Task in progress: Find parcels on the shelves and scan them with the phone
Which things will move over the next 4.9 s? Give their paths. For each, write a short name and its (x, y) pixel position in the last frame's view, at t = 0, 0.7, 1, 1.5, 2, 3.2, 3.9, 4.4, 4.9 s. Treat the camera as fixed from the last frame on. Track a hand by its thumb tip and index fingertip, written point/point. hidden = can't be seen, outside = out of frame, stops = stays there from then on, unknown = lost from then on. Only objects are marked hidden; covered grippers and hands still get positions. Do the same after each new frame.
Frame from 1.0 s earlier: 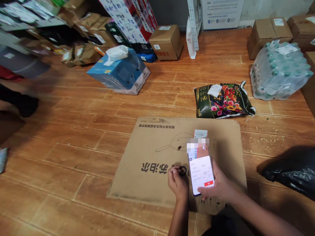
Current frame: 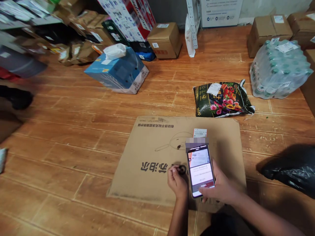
smartphone: (200, 170) (202, 173) (204, 175) (202, 177) (202, 177) (203, 176) stops
right hand: (198, 194)/(199, 162) (206, 187)/(200, 163) (207, 193)/(201, 165) (197, 206)/(199, 168) (198, 207)/(199, 166) (200, 206)/(198, 166) (204, 191)/(204, 165) (203, 187)/(204, 165) (201, 198)/(204, 163)

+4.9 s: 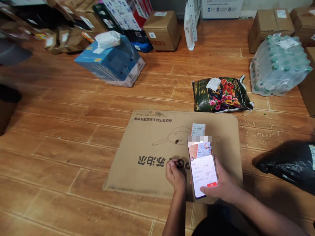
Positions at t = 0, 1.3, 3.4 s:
right hand: (199, 190)/(201, 157) (210, 170)/(204, 158) unknown

